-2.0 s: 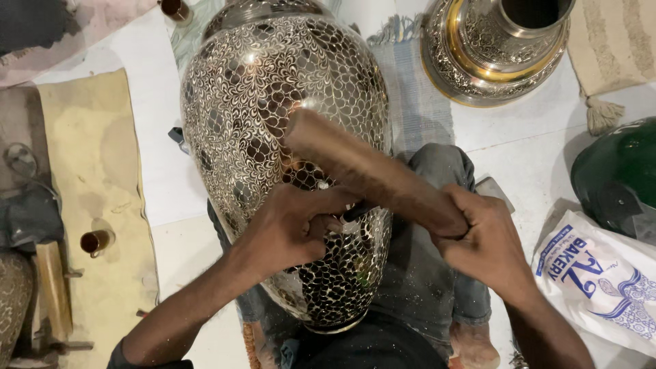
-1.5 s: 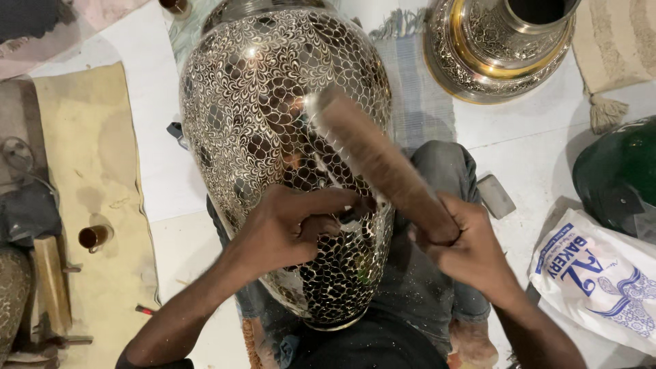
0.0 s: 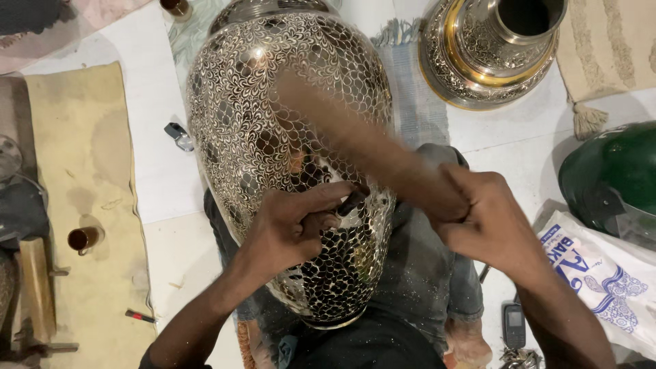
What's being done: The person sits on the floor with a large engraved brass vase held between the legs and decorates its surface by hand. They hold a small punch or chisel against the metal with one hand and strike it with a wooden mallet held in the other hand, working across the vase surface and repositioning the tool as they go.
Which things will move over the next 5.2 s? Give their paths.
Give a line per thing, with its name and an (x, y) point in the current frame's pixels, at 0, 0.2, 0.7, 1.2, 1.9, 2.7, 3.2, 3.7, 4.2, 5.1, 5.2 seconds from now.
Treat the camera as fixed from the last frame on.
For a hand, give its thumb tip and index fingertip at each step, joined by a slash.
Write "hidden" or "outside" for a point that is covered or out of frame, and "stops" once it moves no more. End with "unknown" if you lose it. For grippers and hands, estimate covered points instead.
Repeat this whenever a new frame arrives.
wooden mallet stick: (371, 147) (396, 119) (388, 131) (402, 129) (385, 145) (400, 163) (230, 113) (281, 181) (263, 184) (235, 160) (212, 151)
small dark metal chisel: (350, 203) (351, 202) (351, 200) (352, 202) (329, 189) (297, 201) (287, 202) (299, 210) (295, 208) (289, 202) (288, 200)
left hand: (315, 227)/(341, 201) (318, 223)/(344, 196) (319, 223)/(340, 197) (319, 218)/(345, 192) (312, 206)/(329, 175) (300, 213)/(290, 184) (295, 211)/(280, 186) stops
right hand: (444, 226)/(440, 202) (433, 216)/(440, 205) (445, 222)/(435, 203) (441, 225)/(438, 209) (424, 220)/(429, 197) (417, 235)/(428, 211) (410, 212)/(387, 166) (387, 207)/(368, 156) (390, 208)/(367, 171) (377, 195)/(355, 151) (380, 193)/(363, 153)

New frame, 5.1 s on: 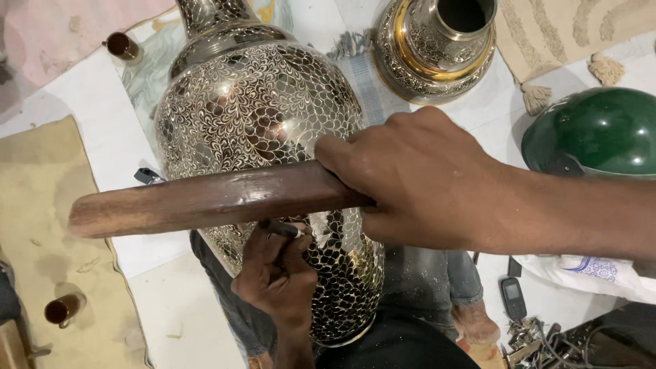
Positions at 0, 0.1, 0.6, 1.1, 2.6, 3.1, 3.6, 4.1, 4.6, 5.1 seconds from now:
wooden mallet stick: (226, 199) (200, 195) (175, 174) (215, 213) (221, 215) (306, 121) (442, 191) (306, 171) (178, 214) (158, 224)
small dark metal chisel: (282, 228) (280, 226) (280, 228) (287, 233) (289, 251) (211, 264) (173, 288) (276, 224) hidden hidden
left hand: (295, 232)/(270, 214) (292, 234)/(273, 213) (288, 251)/(269, 213) (292, 232)/(283, 217) (293, 239)/(286, 219) (240, 257)/(209, 246) (203, 277)/(169, 271) (288, 225)/(271, 209) (282, 227)/(259, 215) (284, 227)/(260, 217)
right hand: (371, 206)/(341, 168) (372, 203)/(349, 168) (358, 213)/(330, 177) (366, 207)/(341, 175) (376, 215)/(342, 180) (394, 192)/(391, 172) (421, 246)/(432, 231) (412, 229)/(396, 193) (374, 225)/(351, 194) (323, 206)/(305, 188)

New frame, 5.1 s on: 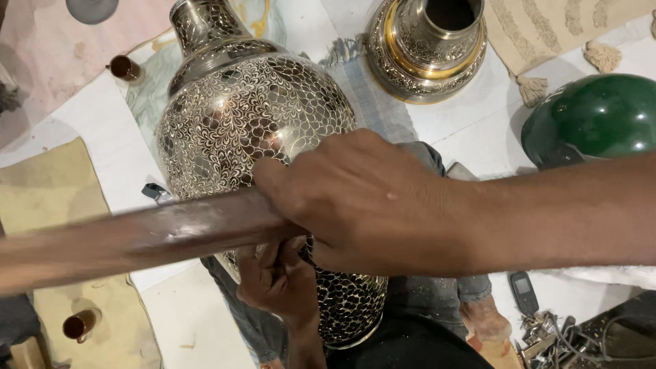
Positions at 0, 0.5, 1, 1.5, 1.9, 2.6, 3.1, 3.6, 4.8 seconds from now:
wooden mallet stick: (159, 236) (186, 240) (158, 218) (202, 236) (238, 227) (442, 163) (447, 170) (403, 179) (257, 239)
small dark metal chisel: hidden hidden (280, 235) hidden hidden (202, 265) (194, 310) (275, 237) (297, 251)
left hand: (286, 233)/(262, 224) (286, 237)/(255, 221) (286, 237)/(259, 220) (284, 237)/(263, 221) (289, 233)/(267, 219) (214, 250)/(182, 246) (208, 293)/(185, 288) (290, 243)/(263, 224) (301, 248)/(280, 236)
right hand: (317, 210)/(299, 193) (318, 215)/(306, 195) (319, 209)/(302, 184) (345, 217)/(321, 187) (350, 201)/(323, 186) (412, 220)/(422, 224) (421, 237)/(428, 222) (402, 265)/(409, 248) (388, 242)/(342, 210)

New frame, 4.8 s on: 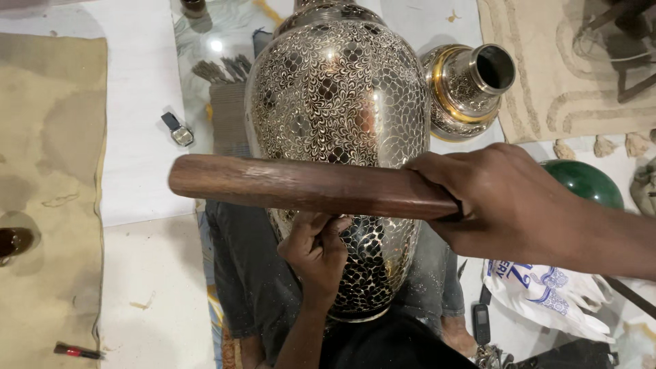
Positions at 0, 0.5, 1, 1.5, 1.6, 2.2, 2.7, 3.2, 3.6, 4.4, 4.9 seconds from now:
wooden mallet stick: (316, 188) (289, 181) (313, 186) (324, 192) (281, 172) (309, 181) (329, 182) (318, 164) (313, 159) (339, 177) (338, 180)
small dark metal chisel: (333, 217) (335, 212) (335, 212) (338, 216) (334, 210) (339, 211) (345, 208) (347, 205) (349, 203) (347, 207) (348, 210)
left hand: (335, 217)/(325, 197) (334, 224)/(317, 195) (336, 219)/(331, 201) (336, 215)/(335, 200) (335, 215)/(320, 192) (336, 213)/(338, 196) (342, 211)/(341, 194) (340, 214)/(349, 195) (339, 216)/(345, 192) (346, 215)/(351, 197) (345, 210)/(349, 198)
right hand: (451, 217)/(414, 181) (454, 206)/(430, 187) (457, 197)/(433, 178) (458, 207)/(430, 188) (453, 205)/(427, 188) (451, 199)/(430, 186) (459, 200)/(437, 186) (452, 200)/(440, 175) (456, 202)/(442, 177) (464, 201)/(449, 179) (465, 200)/(448, 175)

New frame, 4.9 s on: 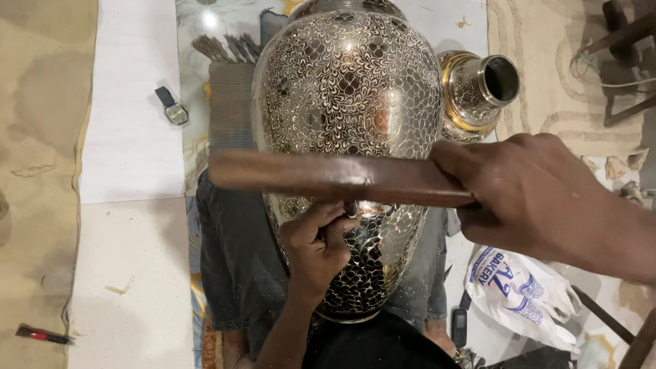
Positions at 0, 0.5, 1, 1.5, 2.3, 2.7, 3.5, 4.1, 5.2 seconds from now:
wooden mallet stick: (343, 177) (334, 173) (327, 170) (335, 163) (354, 140) (353, 149) (345, 105) (347, 146) (374, 116)
left hand: (346, 209)/(353, 196) (344, 215)/(352, 198) (344, 215)/(342, 190) (348, 213)/(349, 196) (341, 207)/(349, 194) (335, 206)/(348, 194) (339, 206)/(348, 192) (335, 208)/(348, 192) (333, 201)/(344, 188)
right hand: (470, 210)/(456, 183) (460, 207)/(449, 188) (463, 207)/(450, 182) (469, 204)/(455, 184) (435, 225)/(427, 199) (435, 221)/(426, 186) (462, 216)/(457, 199) (461, 225)/(458, 196) (446, 214)/(447, 193)

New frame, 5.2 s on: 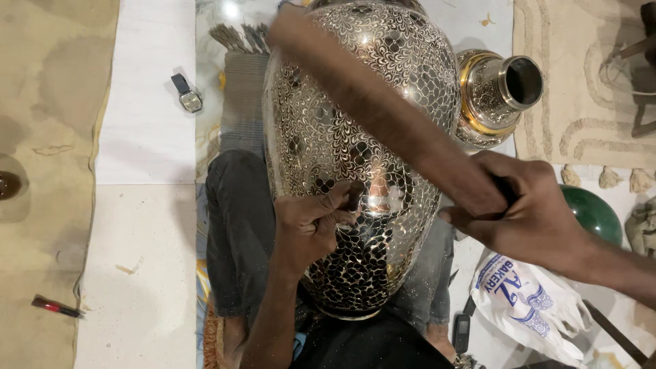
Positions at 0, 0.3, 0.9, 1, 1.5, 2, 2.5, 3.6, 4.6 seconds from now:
wooden mallet stick: (387, 113) (348, 116) (348, 141) (351, 143) (371, 119) (370, 147) (464, 174) (434, 200) (502, 224)
small dark metal chisel: (353, 197) (353, 196) (354, 196) (355, 194) (358, 195) (361, 195) (356, 179) (387, 209) (401, 218)
left hand: (340, 197)/(352, 184) (340, 197)/(352, 184) (344, 196)/(354, 183) (344, 194)/(357, 185) (343, 196)/(357, 183) (341, 199)/(356, 183) (340, 194)/(364, 177) (352, 215)/(396, 203) (378, 207)/(406, 210)
right hand: (455, 218)/(457, 196) (461, 204)/(456, 186) (458, 221)/(455, 194) (459, 221)/(460, 194) (457, 215)/(457, 189) (473, 228)/(467, 200) (418, 261)/(429, 255) (451, 253)/(466, 245) (448, 264)/(456, 267)

